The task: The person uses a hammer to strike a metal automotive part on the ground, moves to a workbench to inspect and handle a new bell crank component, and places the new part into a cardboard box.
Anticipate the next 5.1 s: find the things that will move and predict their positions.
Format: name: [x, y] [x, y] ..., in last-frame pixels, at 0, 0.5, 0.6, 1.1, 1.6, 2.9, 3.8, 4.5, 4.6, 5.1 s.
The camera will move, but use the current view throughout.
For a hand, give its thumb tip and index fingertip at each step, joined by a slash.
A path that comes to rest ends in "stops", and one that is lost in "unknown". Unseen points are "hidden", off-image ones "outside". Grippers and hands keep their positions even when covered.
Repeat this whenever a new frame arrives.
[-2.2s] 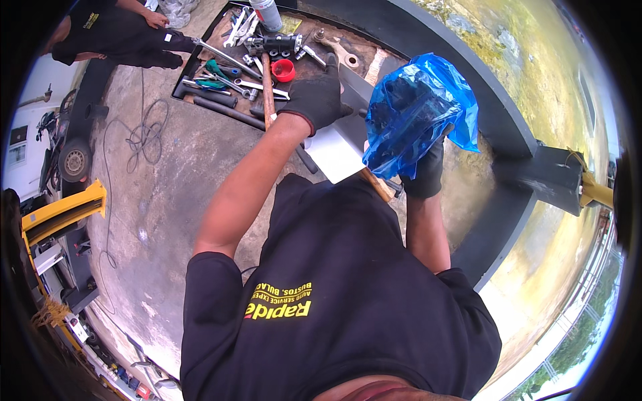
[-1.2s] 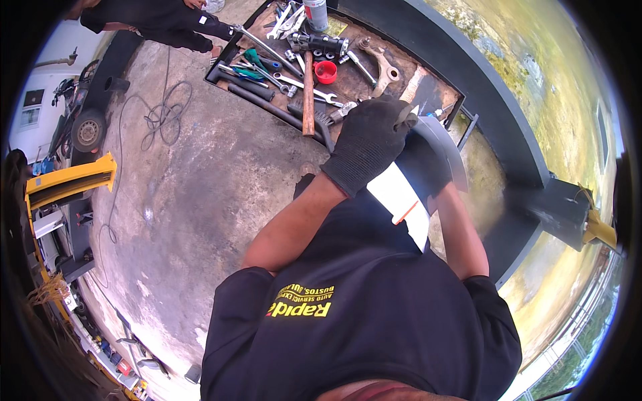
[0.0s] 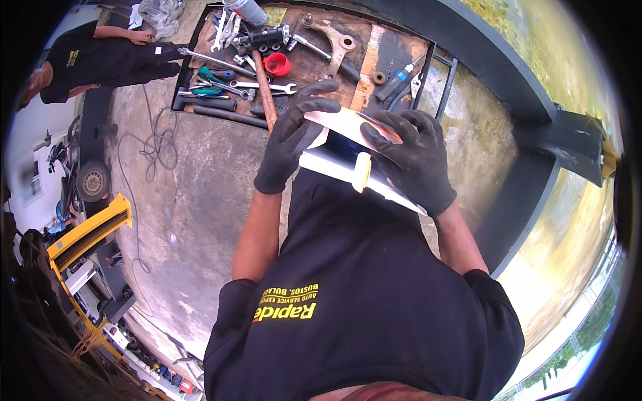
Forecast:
orange 555 parts box marked CEN: [356, 155] [350, 153] [347, 152] [339, 154] [362, 165] hidden hidden hidden hidden hidden
orange Bell Crank cardboard box: hidden hidden hidden hidden hidden [445, 143] [521, 282] [549, 253] [552, 250] [554, 240]
bell crank in labelled blue plastic bag: hidden hidden hidden hidden hidden [363, 119] [496, 207] [559, 228] [560, 225] [559, 210]
left hand: [320, 124]/[337, 110] [300, 116]/[325, 123] [299, 121]/[324, 122] [279, 143]/[297, 97] [313, 103]/[328, 105] [357, 140]/[352, 117] [496, 211]/[493, 197] [555, 236]/[556, 230] [554, 238]/[555, 233] [559, 219]/[557, 216]
right hand: [382, 158]/[371, 132] [383, 170]/[386, 147] [376, 164]/[381, 145] [339, 174]/[357, 124] [386, 206]/[419, 178] [469, 177]/[470, 158] [515, 294]/[519, 296] [546, 260]/[546, 259] [549, 255]/[550, 253] [555, 230]/[557, 227]

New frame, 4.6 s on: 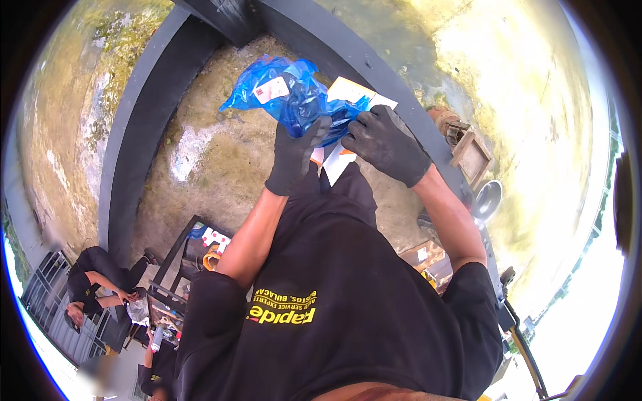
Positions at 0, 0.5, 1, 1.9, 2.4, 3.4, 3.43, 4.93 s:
orange Bell Crank cardboard box: [349, 130] [371, 45] [333, 21] [338, 48] [327, 36] hidden hidden hidden
bell crank in labelled blue plastic bag: [291, 97] [307, 25] [296, 20] [331, 41] [304, 15] hidden hidden hidden
left hand: [318, 125]/[313, 107] [325, 26]/[322, 26] [304, 17]/[301, 20] [336, 45]/[337, 45] [314, 20]/[317, 24] unknown
right hand: [358, 144]/[354, 143] [350, 39]/[343, 33] [341, 25]/[339, 23] [328, 27]/[328, 29] outside [315, 35]/[313, 28] [310, 41]/[307, 34] [302, 325]/[299, 322]

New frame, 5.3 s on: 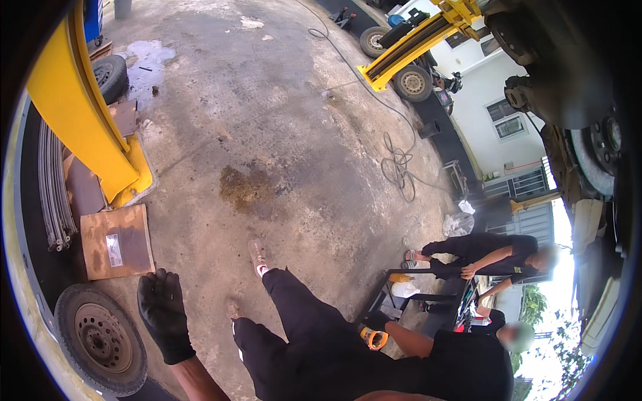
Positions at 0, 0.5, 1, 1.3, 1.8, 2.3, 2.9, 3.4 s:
left hand: [143, 286]/[149, 278] [196, 150]/[204, 146] [170, 106]/[174, 104] [175, 40]/[179, 40] outside outside outside outside
right hand: [360, 319]/[363, 319] [338, 179]/[337, 180] [327, 121]/[326, 125] [332, 90]/[334, 95] outside outside/[274, 0] outside outside

